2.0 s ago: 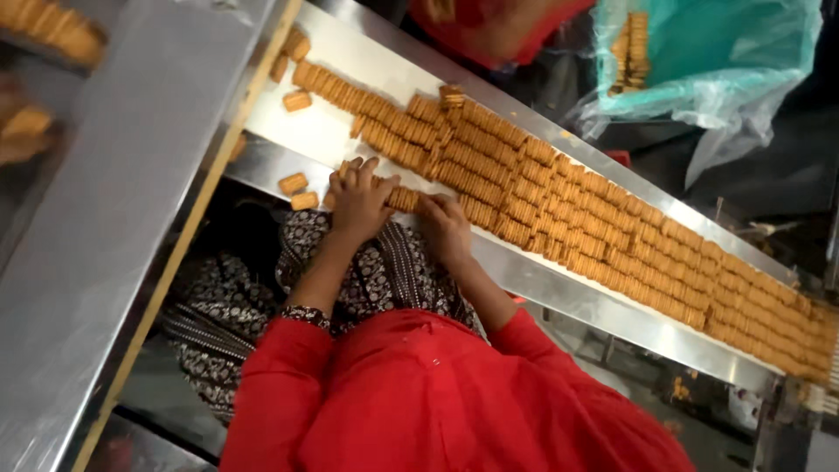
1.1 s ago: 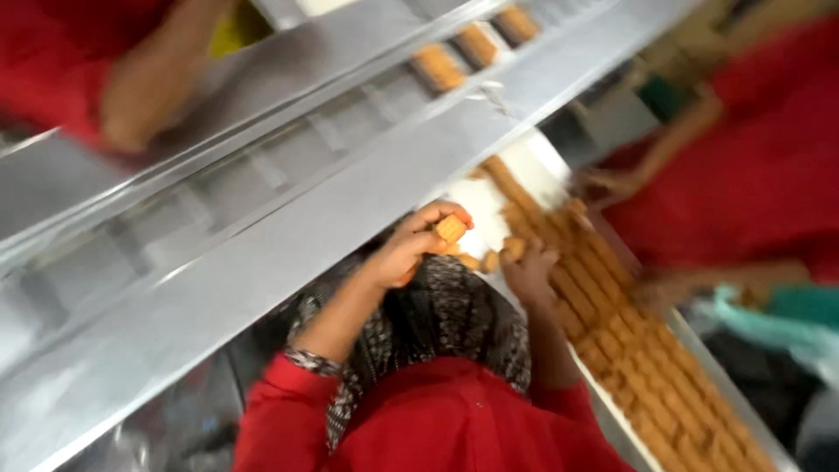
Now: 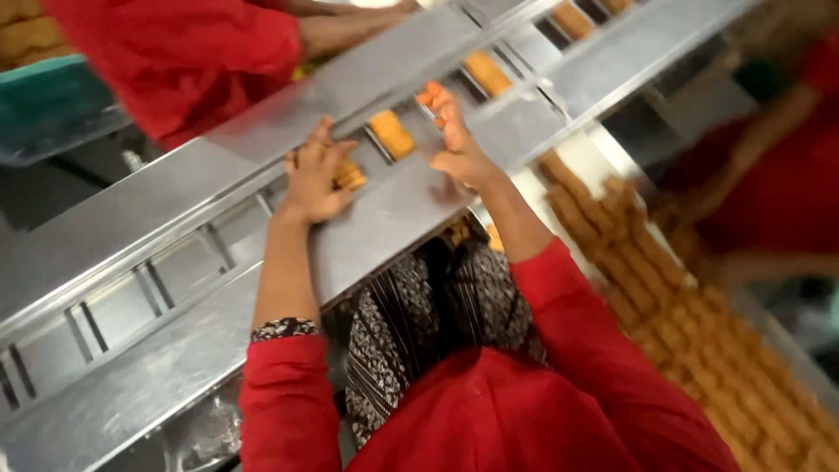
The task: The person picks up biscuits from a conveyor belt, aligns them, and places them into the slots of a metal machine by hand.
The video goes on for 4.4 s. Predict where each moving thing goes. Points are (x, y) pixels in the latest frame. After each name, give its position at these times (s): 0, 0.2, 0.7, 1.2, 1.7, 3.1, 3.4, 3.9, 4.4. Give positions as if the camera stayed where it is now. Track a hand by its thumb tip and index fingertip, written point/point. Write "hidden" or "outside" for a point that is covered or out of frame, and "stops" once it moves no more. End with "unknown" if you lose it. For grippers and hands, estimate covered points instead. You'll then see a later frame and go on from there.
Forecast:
stack of biscuits: (346, 173) (360, 163) (422, 120) hidden hidden hidden hidden hidden hidden
stack of biscuits: hidden hidden (609, 270) (596, 268) (569, 260) (368, 197) (378, 216) hidden hidden
stack of biscuits: hidden hidden (642, 307) (632, 300) (597, 286) (444, 162) (419, 167) hidden hidden
stack of biscuits: hidden hidden hidden hidden hidden hidden hidden (653, 319) (620, 301)
stack of biscuits: hidden hidden hidden hidden hidden hidden hidden (690, 353) (671, 330)
left hand: (351, 197)/(352, 148) (358, 180)/(360, 140) (524, 240)/(549, 223) (577, 281)/(590, 246) (578, 284)/(585, 252) (370, 213)/(379, 191) (380, 211)/(387, 155) (571, 327)/(592, 317) (603, 324)/(619, 309)
right hand: (430, 163)/(428, 103) (504, 241)/(495, 213) (642, 340)/(651, 326) (620, 314)/(635, 295) (597, 300)/(618, 280) (443, 189)/(428, 141) (430, 187)/(416, 124) (643, 363)/(655, 347) (645, 338)/(652, 318)

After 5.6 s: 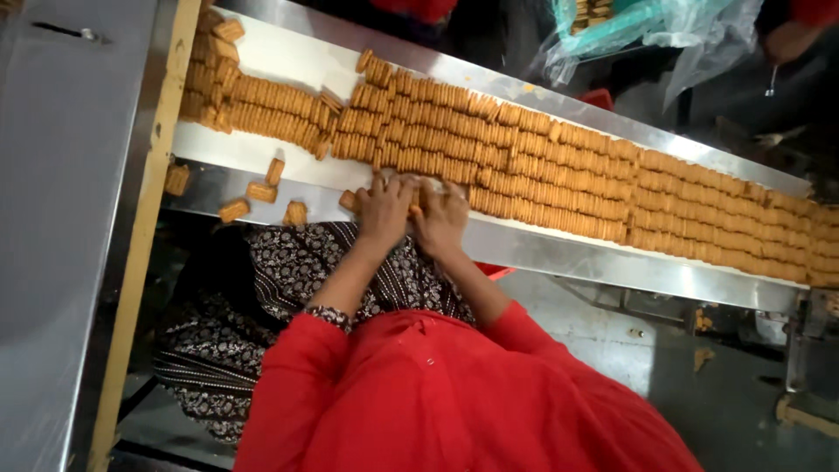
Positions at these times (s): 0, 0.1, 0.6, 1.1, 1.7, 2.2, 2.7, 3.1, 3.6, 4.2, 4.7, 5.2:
stack of biscuits: (388, 191) (384, 190) (102, 294) outside hidden hidden hidden hidden hidden hidden hidden hidden
stack of biscuits: (433, 198) (427, 197) (379, 195) outside hidden hidden hidden hidden hidden hidden hidden hidden
stack of biscuits: hidden hidden hidden hidden (465, 204) (441, 205) (427, 217) (435, 229) (92, 340) hidden hidden hidden
stack of biscuits: hidden hidden hidden hidden (507, 210) (476, 213) (454, 223) (475, 233) (276, 204) (41, 250) hidden hidden
stack of biscuits: hidden hidden hidden hidden hidden hidden hidden hidden hidden hidden (482, 215) (462, 229)
stack of biscuits: hidden hidden hidden hidden hidden hidden hidden hidden hidden hidden (527, 222) (492, 233)
left hand: (412, 208)/(406, 178) (405, 204)/(405, 178) (135, 305)/(132, 270) outside (399, 264)/(402, 235) (449, 236)/(444, 199) (435, 231)/(437, 204) (441, 236)/(438, 219) (128, 342)/(103, 319) (95, 332)/(59, 308) (482, 257)/(464, 206) (468, 252)/(460, 215)
right hand: (419, 208)/(432, 181) (412, 204)/(425, 181) (364, 206)/(370, 178) outside (493, 228)/(495, 203) (474, 229)/(482, 204) (435, 233)/(454, 209) (457, 233)/(472, 213) (290, 230)/(267, 167) (309, 233)/(283, 203) (540, 242)/(537, 215) (491, 242)/(502, 219)

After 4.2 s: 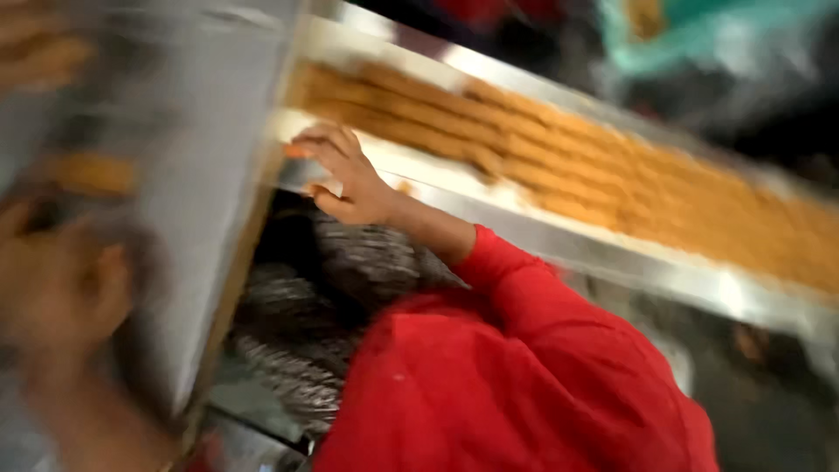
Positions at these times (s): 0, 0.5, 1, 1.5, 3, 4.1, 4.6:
stack of biscuits: hidden (491, 195) (471, 210) (470, 215) hidden hidden hidden
stack of biscuits: hidden (535, 204) (501, 213) (513, 229) hidden hidden hidden
left hand: (134, 254)/(105, 229) (490, 235)/(473, 185) (476, 232)/(470, 196) (478, 228)/(471, 207) unknown
right hand: (326, 191)/(305, 156) (547, 224)/(545, 196) (499, 222)/(511, 199) (500, 228)/(511, 213) (421, 229)/(420, 220) (429, 198)/(428, 184) (424, 216)/(412, 181)

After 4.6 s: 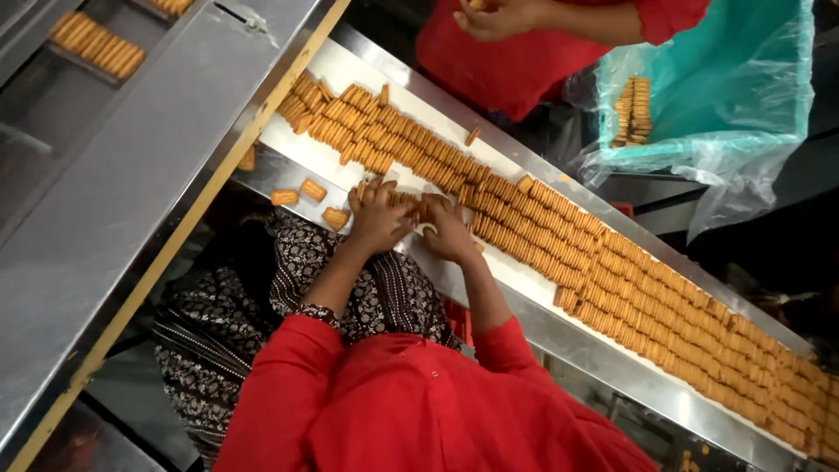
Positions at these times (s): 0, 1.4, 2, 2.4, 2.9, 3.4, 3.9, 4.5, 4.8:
stack of biscuits: (391, 199) (52, 191) (57, 200) outside stops
stack of biscuits: (422, 208) (335, 156) outside stops
stack of biscuits: hidden hidden hidden (365, 140) (352, 146) (355, 172) (386, 175) (375, 207) (298, 197)
stack of biscuits: hidden hidden hidden (398, 166) (386, 168) (390, 192) (418, 188) (406, 207) (287, 129)
left hand: (412, 229)/(413, 201) (127, 207)/(122, 175) (122, 183)/(75, 115) (347, 218)/(365, 208) (356, 162)/(359, 143) (334, 163)/(346, 145) (371, 202)/(379, 155) (380, 212)/(384, 196) (154, 211)/(153, 191)
right hand: (425, 229)/(424, 194) (349, 178)/(364, 127) (224, 140)/(193, 58) (393, 213)/(415, 185) (375, 189)/(396, 169) (395, 211)/(405, 181) (407, 203)/(428, 177) (389, 199)/(422, 175) (294, 161)/(294, 117)

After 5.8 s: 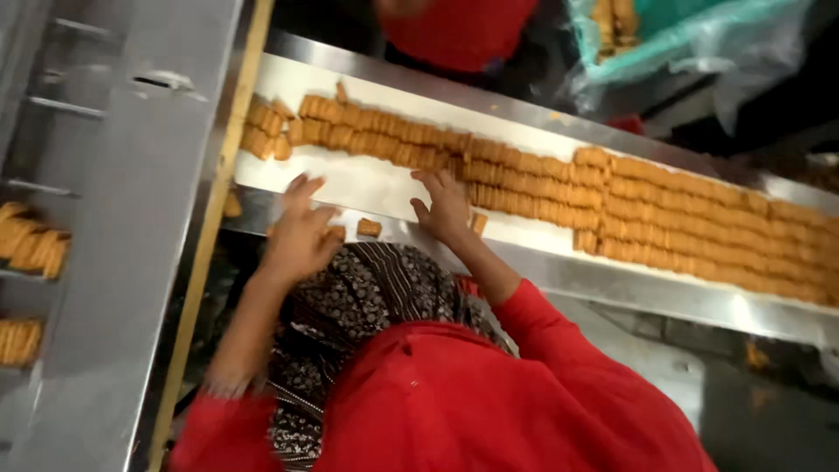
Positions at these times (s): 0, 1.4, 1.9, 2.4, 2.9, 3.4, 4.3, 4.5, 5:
stack of biscuits: hidden (302, 192) (90, 444) (50, 398) outside hidden hidden hidden hidden
stack of biscuits: hidden (368, 175) (319, 161) (52, 354) (27, 325) hidden hidden hidden hidden
stack of biscuits: hidden hidden hidden hidden hidden (428, 161) (422, 164) (414, 180) (400, 185)
stack of biscuits: hidden hidden hidden hidden hidden (475, 171) (462, 172) (447, 183) (438, 181)
left hand: (334, 233)/(334, 206) (337, 206)/(322, 180) (110, 458)/(106, 424) (85, 411)/(66, 383) (1, 407)/outside (418, 209)/(405, 171) (452, 191)/(449, 156) (439, 199)/(431, 165) (396, 202)/(389, 160)
right hand: (414, 205)/(415, 179) (354, 201)/(355, 174) (320, 181)/(310, 156) (95, 345)/outside (311, 264)/(285, 245) (472, 199)/(475, 176) (465, 181)/(460, 170) (452, 187)/(446, 183) (457, 188)/(449, 164)

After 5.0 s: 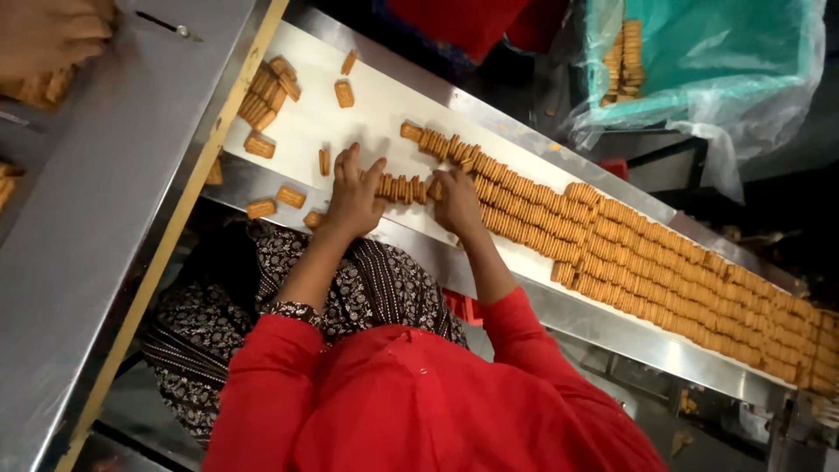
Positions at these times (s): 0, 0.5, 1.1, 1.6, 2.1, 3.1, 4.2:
stack of biscuits: (388, 187) (379, 193) (379, 204) (72, 343) outside hidden hidden
stack of biscuits: (425, 190) (416, 199) (410, 205) (430, 193) (25, 238) hidden hidden
left hand: (381, 203)/(381, 160) (368, 195)/(372, 182) (388, 218)/(385, 192) (100, 362)/(96, 320) (9, 352)/outside (386, 415)/(383, 341) (274, 207)/(267, 191)
right hand: (443, 201)/(439, 176) (428, 204)/(427, 180) (397, 209)/(405, 186) (401, 200)/(414, 172) (70, 260)/outside (459, 178)/(465, 161) (446, 190)/(439, 183)

